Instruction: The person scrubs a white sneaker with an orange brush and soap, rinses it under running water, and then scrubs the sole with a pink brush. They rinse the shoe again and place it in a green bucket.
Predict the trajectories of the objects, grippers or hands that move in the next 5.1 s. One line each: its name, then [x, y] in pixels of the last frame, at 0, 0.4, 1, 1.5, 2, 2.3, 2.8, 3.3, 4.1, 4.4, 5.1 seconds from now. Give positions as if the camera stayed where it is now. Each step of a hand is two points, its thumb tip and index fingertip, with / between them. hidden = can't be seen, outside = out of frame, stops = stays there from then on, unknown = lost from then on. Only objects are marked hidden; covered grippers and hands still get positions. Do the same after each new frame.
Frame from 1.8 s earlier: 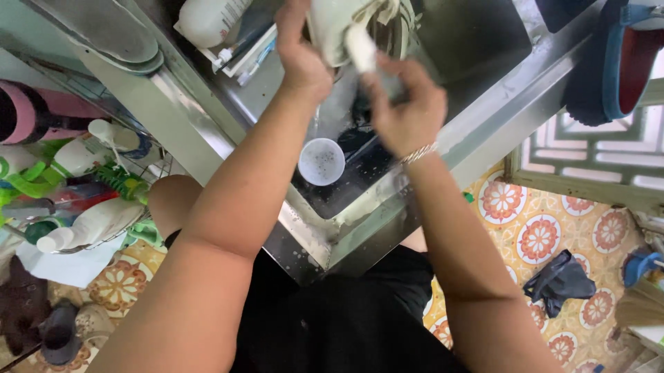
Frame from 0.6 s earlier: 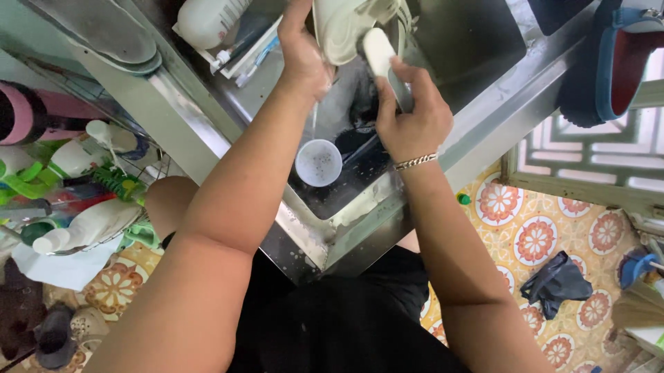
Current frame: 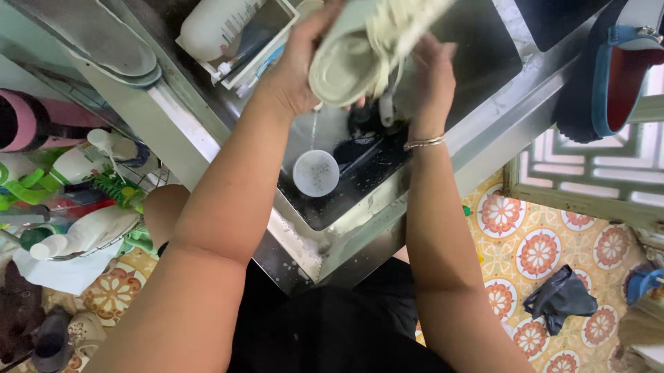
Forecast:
white sneaker with black stripes: [376, 39] [410, 38] [403, 44] [332, 52] [331, 43] [332, 46] [342, 44] [395, 63] [511, 220] [444, 235] hidden
left hand: outside/[378, 30] [329, 32]/[350, 44] [335, 23]/[342, 27] [308, 73]/[310, 46] [308, 79]/[302, 58] [310, 83]/[302, 75] [317, 66]/[315, 69] [343, 65]/[349, 56] [410, 155]/[404, 139] [446, 229]/[441, 150] [443, 226]/[434, 144]
right hand: [433, 52]/[425, 44] [455, 18]/[427, 18] [449, 27]/[430, 26] [364, 17]/[342, 27] [342, 19]/[343, 14] [341, 26]/[348, 13] [349, 33]/[356, 20] [390, 77]/[435, 39] [512, 283]/[519, 257] [451, 240]/[452, 238] [446, 104]/[458, 92]

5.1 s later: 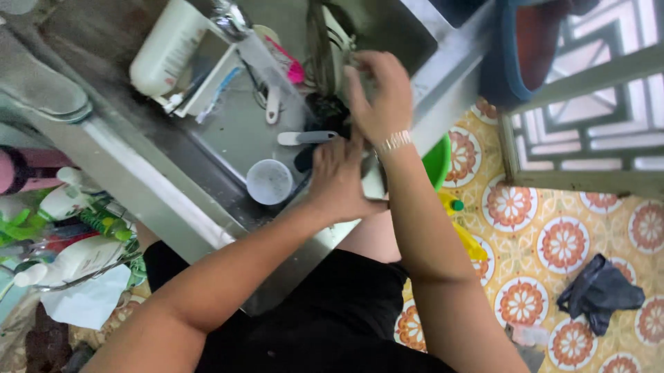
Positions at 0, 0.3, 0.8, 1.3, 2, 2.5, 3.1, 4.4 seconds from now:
white sneaker with black stripes: [330, 47] [322, 37] [286, 33] [233, 75] [239, 119] [213, 118] stops
yellow detergent jug without cap: [469, 242] [469, 242] [469, 242] [469, 242] [469, 242] [469, 242] [448, 197] [580, 283]
chrome flexible faucet: [230, 21] [230, 21] [230, 21] [230, 21] hidden hidden hidden outside
left hand: [382, 199]/[349, 116] [291, 123]/[285, 98] [238, 87]/[197, 41] [239, 99]/[192, 73] [305, 125]/[281, 94] [336, 160]/[313, 85] [330, 188]/[317, 97] outside
right hand: [354, 77]/[364, 64] [316, 80]/[335, 66] [304, 26]/[315, 19] [272, 49]/[268, 50] [428, 137]/[433, 124] [424, 207]/[425, 205] [431, 210]/[431, 205] [655, 303]/outside

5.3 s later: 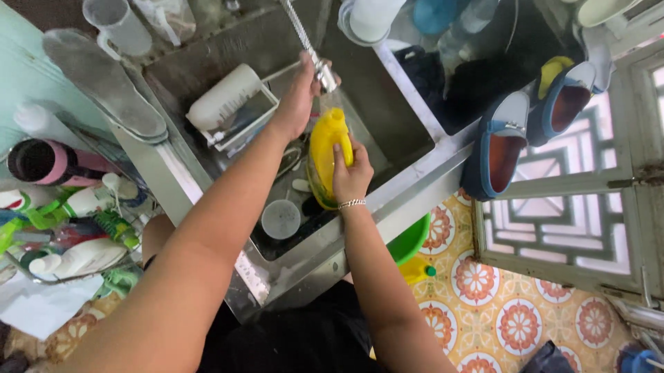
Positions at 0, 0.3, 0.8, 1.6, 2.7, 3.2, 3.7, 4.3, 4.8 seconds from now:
yellow detergent jug without cap: [330, 155] [332, 153] [330, 148] [325, 147] [360, 131] [350, 133] [327, 146] [336, 134] [274, 197]
chrome flexible faucet: [325, 76] [329, 80] [321, 89] [319, 94] [289, 100] [289, 100] [289, 100] [289, 100] hidden
left hand: [305, 60]/[330, 66] [313, 58]/[333, 68] [306, 71]/[324, 81] [302, 79]/[321, 83] unknown
right hand: [339, 146]/[347, 138] [336, 144]/[345, 135] [330, 141]/[339, 130] [329, 143]/[338, 132] [374, 136]/[382, 130] [374, 130]/[377, 127] [378, 122]/[374, 134] [385, 118]/[380, 123] [285, 204]/[285, 188]

